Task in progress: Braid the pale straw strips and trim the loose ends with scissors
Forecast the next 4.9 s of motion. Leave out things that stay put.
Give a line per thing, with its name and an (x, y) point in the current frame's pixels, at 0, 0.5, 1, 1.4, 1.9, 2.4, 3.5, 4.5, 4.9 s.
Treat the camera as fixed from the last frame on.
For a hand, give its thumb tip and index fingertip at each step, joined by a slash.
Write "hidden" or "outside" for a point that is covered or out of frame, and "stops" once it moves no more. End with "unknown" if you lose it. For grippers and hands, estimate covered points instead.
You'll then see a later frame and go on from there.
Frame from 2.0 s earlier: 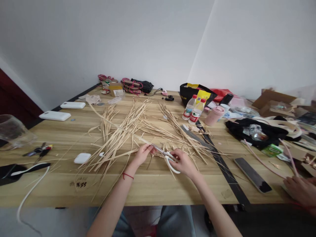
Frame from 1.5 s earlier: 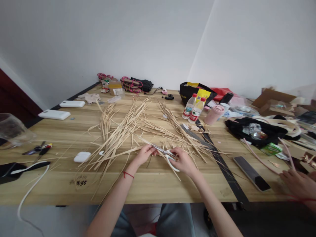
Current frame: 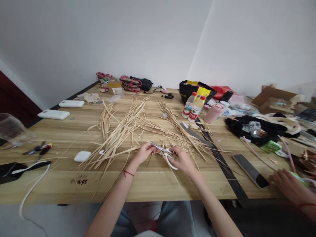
long pale straw strip: (148, 144) (147, 141) (147, 142) (147, 142) (142, 137) (143, 135) (147, 137) (149, 139) (149, 139)
left hand: (157, 147)/(157, 149) (154, 146)/(154, 144) (154, 145)/(153, 145) (153, 144)/(153, 147) (153, 144)/(153, 148) (152, 143)/(151, 144) stops

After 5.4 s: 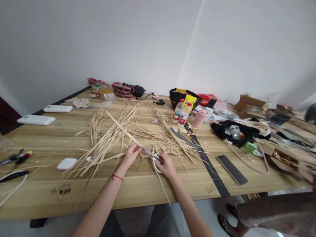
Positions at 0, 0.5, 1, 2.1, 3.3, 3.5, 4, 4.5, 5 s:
long pale straw strip: (139, 144) (139, 145) (140, 145) (140, 147) (142, 148) (142, 147) (145, 152) stops

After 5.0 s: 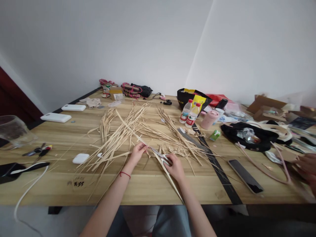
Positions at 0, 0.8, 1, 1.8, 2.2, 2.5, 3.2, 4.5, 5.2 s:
long pale straw strip: (154, 152) (154, 152) (154, 152) (155, 155) (156, 156) (156, 158) (157, 158) (159, 161) (160, 164)

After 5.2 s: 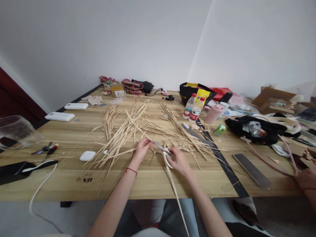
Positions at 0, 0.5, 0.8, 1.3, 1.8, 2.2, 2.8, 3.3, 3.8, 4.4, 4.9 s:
white-handled scissors: (165, 151) (166, 151) (166, 152) (165, 153) (166, 151) (165, 151) (165, 150) (165, 150) (166, 149) (163, 146) (163, 144)
long pale straw strip: (165, 159) (166, 161) (167, 165) (167, 166) (168, 167) (167, 167) (169, 169) (170, 169) (169, 165) (169, 163) (171, 160)
right hand: (167, 157)/(167, 153) (169, 157)/(169, 154) (169, 159)/(168, 155) (167, 158)/(167, 154) (168, 156)/(168, 153) (167, 156)/(167, 152) (168, 156)/(168, 153) (167, 156)/(167, 152) (167, 155)/(167, 152) (164, 152)/(164, 148) (166, 148)/(165, 145)

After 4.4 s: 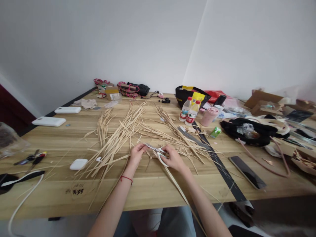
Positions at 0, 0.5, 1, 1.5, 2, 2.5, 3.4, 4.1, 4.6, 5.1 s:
white-handled scissors: (159, 151) (160, 150) (186, 107) (201, 100) (217, 90) (203, 82) (176, 132) stops
long pale straw strip: (166, 169) (169, 166) (170, 150) (164, 140) (162, 140) (158, 139) (156, 143) (154, 155) (155, 161) (157, 162)
left hand: (148, 147)/(148, 147) (147, 145)/(146, 147) (143, 143)/(141, 145) (128, 140)/(126, 143) (122, 139)/(122, 141) (118, 139)/(118, 141) (122, 140)/(121, 140) (147, 146)/(148, 145) (149, 147)/(150, 147) (150, 147)/(149, 147)
right hand: (161, 157)/(161, 153) (163, 153)/(162, 150) (182, 108)/(183, 108) (196, 107)/(203, 102) (205, 96)/(218, 90) (195, 88)/(204, 84) (176, 134)/(176, 131) (150, 148)/(150, 151) stops

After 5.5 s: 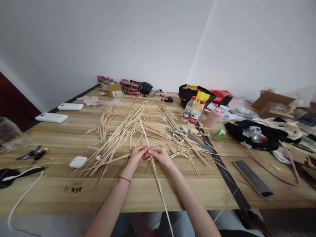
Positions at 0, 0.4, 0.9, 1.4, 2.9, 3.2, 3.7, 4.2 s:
long pale straw strip: (155, 171) (154, 172) (145, 175) (145, 185) (161, 183) (159, 184) stops
left hand: (150, 148)/(151, 148) (151, 148)/(152, 148) (144, 144)/(144, 146) (139, 142)/(138, 141) (152, 148)/(152, 145) (151, 148)/(152, 147) (156, 155)/(153, 159) (153, 151)/(151, 156)
right hand: (149, 152)/(146, 153) (151, 152)/(147, 153) (156, 149)/(153, 151) (171, 142)/(169, 144) (153, 158)/(154, 162) (153, 158)/(156, 162) (155, 153)/(156, 156) (154, 155)/(154, 158)

